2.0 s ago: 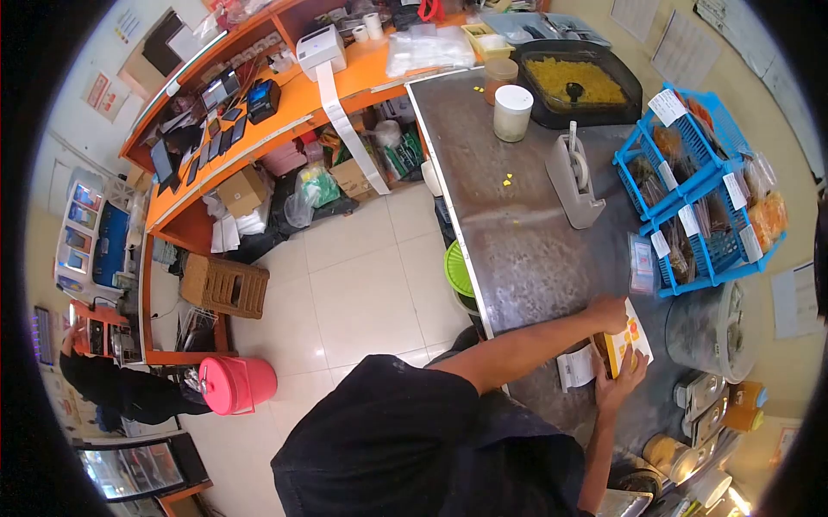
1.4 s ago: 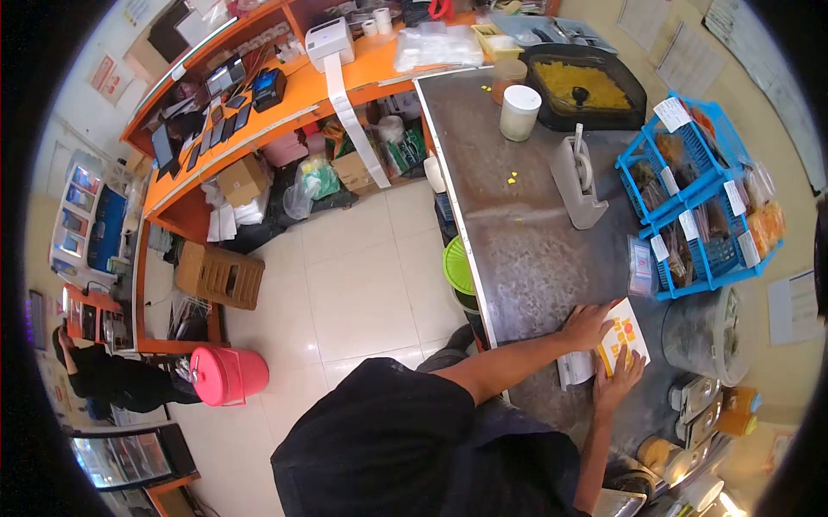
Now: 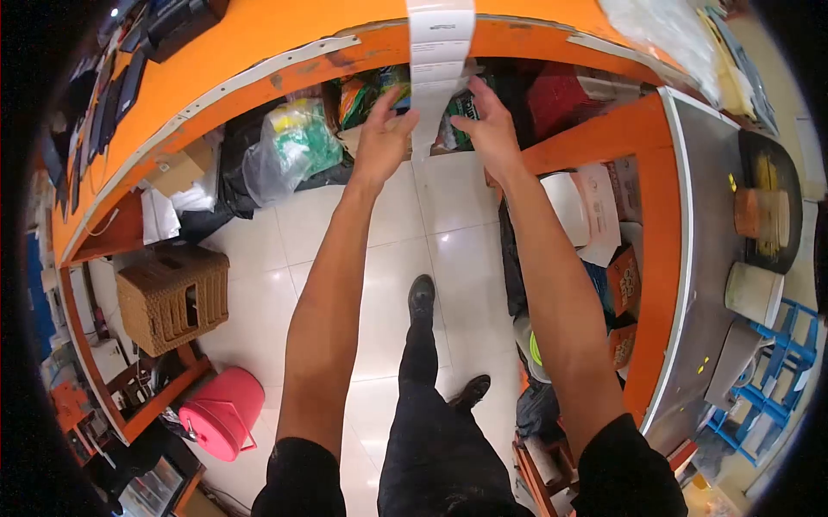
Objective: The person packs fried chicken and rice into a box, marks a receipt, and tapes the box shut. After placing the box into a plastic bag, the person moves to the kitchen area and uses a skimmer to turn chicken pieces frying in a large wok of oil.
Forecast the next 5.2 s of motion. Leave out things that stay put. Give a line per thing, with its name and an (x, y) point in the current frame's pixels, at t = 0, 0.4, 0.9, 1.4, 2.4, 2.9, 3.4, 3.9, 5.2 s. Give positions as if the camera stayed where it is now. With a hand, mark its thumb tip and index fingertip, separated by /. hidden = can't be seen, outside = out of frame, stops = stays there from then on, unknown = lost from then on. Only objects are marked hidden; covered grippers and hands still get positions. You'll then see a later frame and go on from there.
small white printed sticker label: hidden (427, 140) (435, 140) (442, 137) (377, 124) (590, 286) outside outside (634, 510)
left hand: (415, 112)/(403, 95) (424, 162)/(419, 138) (442, 164)/(444, 138) (449, 164)/(454, 140) (364, 145)/(371, 133) (558, 335)/(558, 292) outside (677, 502)/(692, 498) (663, 482)/(673, 478)
right hand: (455, 111)/(462, 89) (452, 165)/(452, 155) (457, 166)/(449, 155) (458, 172)/(452, 156) (493, 158)/(502, 146) (606, 307)/(594, 296) outside outside (632, 515)/(632, 511)

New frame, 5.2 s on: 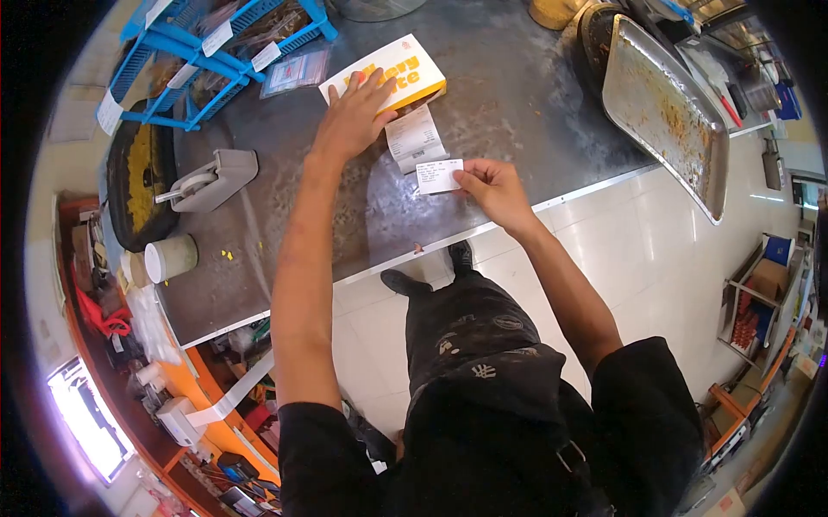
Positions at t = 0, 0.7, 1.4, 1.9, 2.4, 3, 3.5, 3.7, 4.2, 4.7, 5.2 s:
white and yellow takeaway box: (387, 80) (384, 80) (381, 81) (381, 81) (381, 78) (381, 80) (385, 74) (385, 76) (385, 65) (380, 63) (378, 64)
small white printed sticker label: (440, 176) (403, 104) (405, 96) (403, 99) (390, 133) (392, 142) (391, 138) (394, 136) (387, 132) (431, 68) (440, 66)
left hand: (394, 112)/(392, 80) (387, 119)/(389, 89) (360, 132)/(368, 97) (359, 127)/(364, 96) (367, 129)/(365, 99) (368, 127)/(364, 100) (373, 120)/(358, 68) (371, 122)/(355, 69) (376, 105)/(358, 60) (383, 103)/(361, 64) (390, 105)/(394, 70)
right hand: (455, 174)/(449, 173) (417, 97)/(418, 104) (418, 89)/(420, 95) (414, 93)/(415, 96) (399, 136)/(397, 129) (400, 134)/(397, 128) (398, 128)/(394, 119) (398, 125)/(394, 114) (394, 113)/(388, 112) (443, 57)/(436, 59) (452, 56)/(441, 56)

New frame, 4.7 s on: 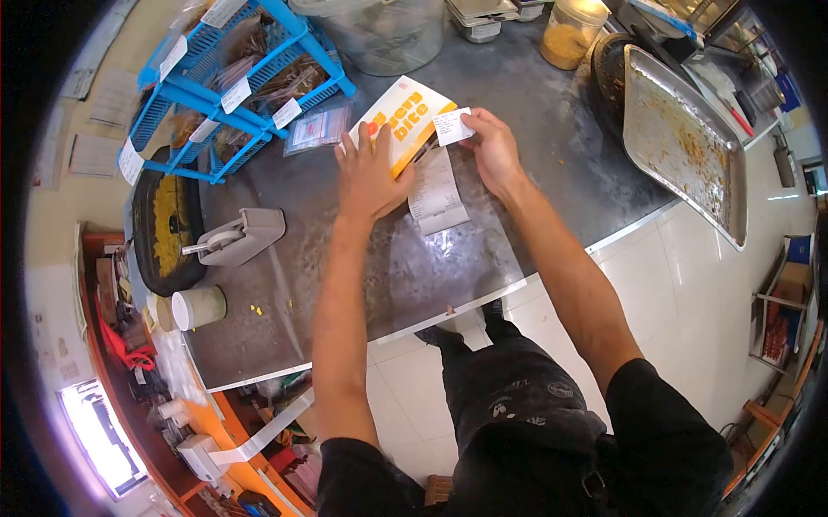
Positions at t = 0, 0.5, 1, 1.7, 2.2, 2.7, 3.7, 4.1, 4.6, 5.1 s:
white and yellow takeaway box: (401, 121) (399, 122) (401, 121) (400, 119) (398, 119) (398, 120) (391, 116) (395, 119) (372, 158) (269, 302)
small white printed sticker label: (453, 127) (462, 124) (450, 149) (437, 149) (422, 144) (424, 145) (423, 136) hidden hidden hidden
paper receipt: (436, 193) (436, 193) (436, 193) (436, 193) (436, 193) (436, 193) (436, 193) (436, 193) (439, 191) (328, 330)
left hand: (407, 165)/(382, 125) (415, 167)/(416, 130) (415, 158)/(404, 118) (412, 152)/(417, 119) (406, 157)/(420, 123) (405, 157)/(420, 130) (417, 151)/(417, 133) (417, 148)/(391, 107) (388, 194)/(329, 141) (287, 339)/(237, 310)
right hand: (463, 115)/(457, 117) (472, 112)/(461, 113) (457, 136)/(449, 129) (445, 136)/(443, 138) (426, 130)/(434, 133) (427, 132)/(436, 132) (430, 140)/(432, 123) (439, 138)/(448, 120) (449, 192)/(451, 181) (304, 307)/(298, 292)

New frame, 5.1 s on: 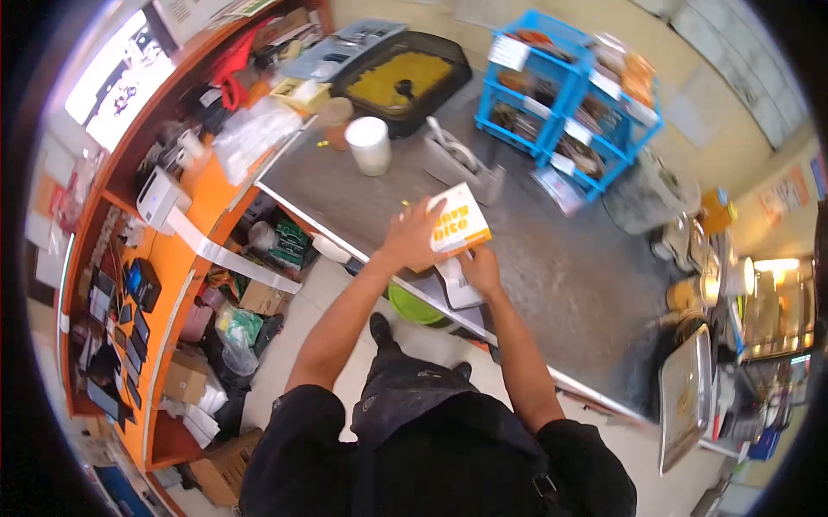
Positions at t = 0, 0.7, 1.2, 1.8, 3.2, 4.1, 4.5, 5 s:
white and yellow takeaway box: (449, 224) (428, 213) (428, 213) (428, 213) hidden hidden hidden hidden
paper receipt: (458, 283) (443, 269) (432, 259) (432, 259) hidden hidden hidden hidden
clear plastic bag: hidden hidden (238, 131) (237, 127) (167, 437) outside outside outside
left hand: (444, 257)/(445, 203) (289, 184)/(293, 186) (254, 140)/(254, 140) (248, 130)/(249, 130) (158, 439)/(155, 428) outside outside outside
right hand: (460, 255)/(465, 243) (368, 198)/(372, 198) (242, 166)/(244, 164) (276, 180)/(281, 183) (205, 389)/(224, 407) outside outside outside

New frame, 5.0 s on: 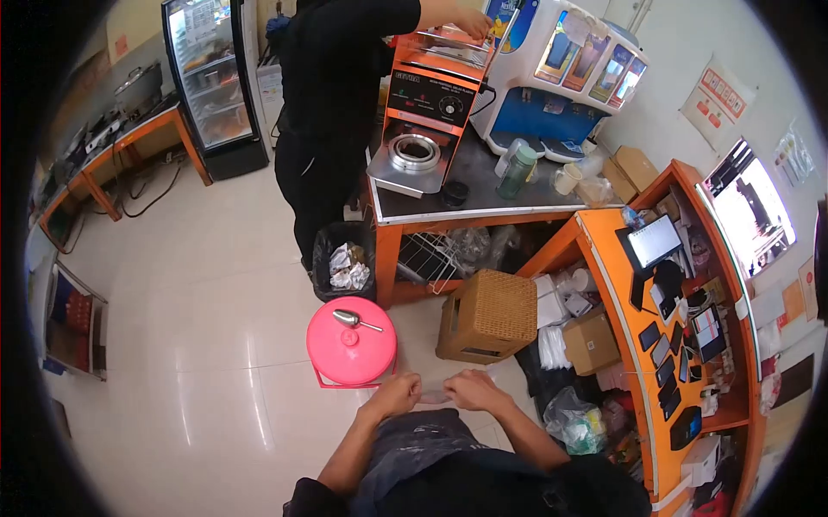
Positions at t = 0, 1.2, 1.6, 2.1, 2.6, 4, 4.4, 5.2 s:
clear plastic bag: (433, 394) (385, 387) (398, 382) (385, 395) (404, 384) (407, 369) (402, 370) (399, 371)
left hand: (422, 397)/(417, 393) (401, 390)/(398, 390) (397, 382)/(401, 379) (401, 383)/(400, 385) (369, 371)/(373, 373) (347, 365)/(341, 372) (329, 359)/(326, 369) (338, 368)/(329, 374)
right hand: (450, 395)/(451, 393) (402, 396)/(406, 390) (420, 370)/(417, 370) (402, 393)/(407, 389) (435, 364)/(431, 363) (460, 363)/(465, 367) (457, 358)/(470, 367) (461, 361)/(473, 369)

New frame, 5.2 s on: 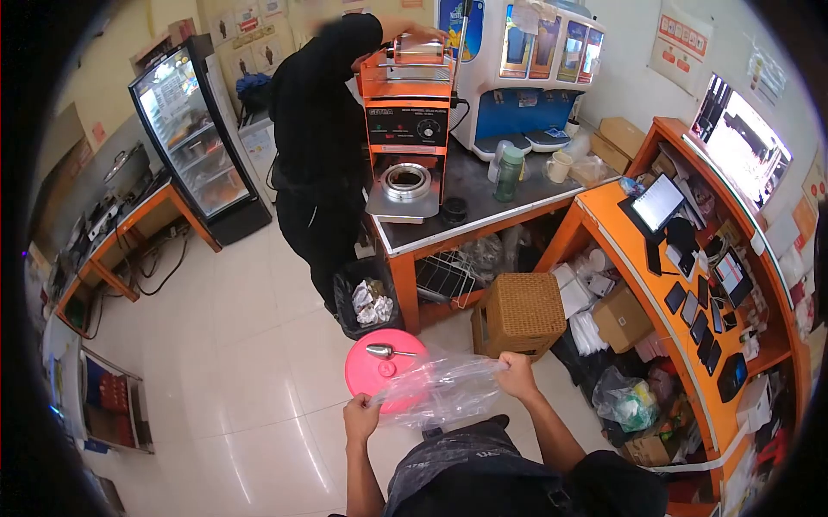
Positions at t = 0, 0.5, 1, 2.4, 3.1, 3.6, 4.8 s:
left hand: (379, 398)/(373, 406) (386, 401)/(380, 407) (390, 407)/(384, 409) (399, 406)/(393, 407) (402, 405)/(396, 409) (405, 406)/(398, 409) (421, 411)/(394, 390)
right hand: (494, 366)/(506, 372) (493, 366)/(509, 374) (497, 375)/(508, 379) (495, 379)/(506, 383) (491, 381)/(499, 383) (487, 382)/(493, 383) (476, 389)/(480, 386)

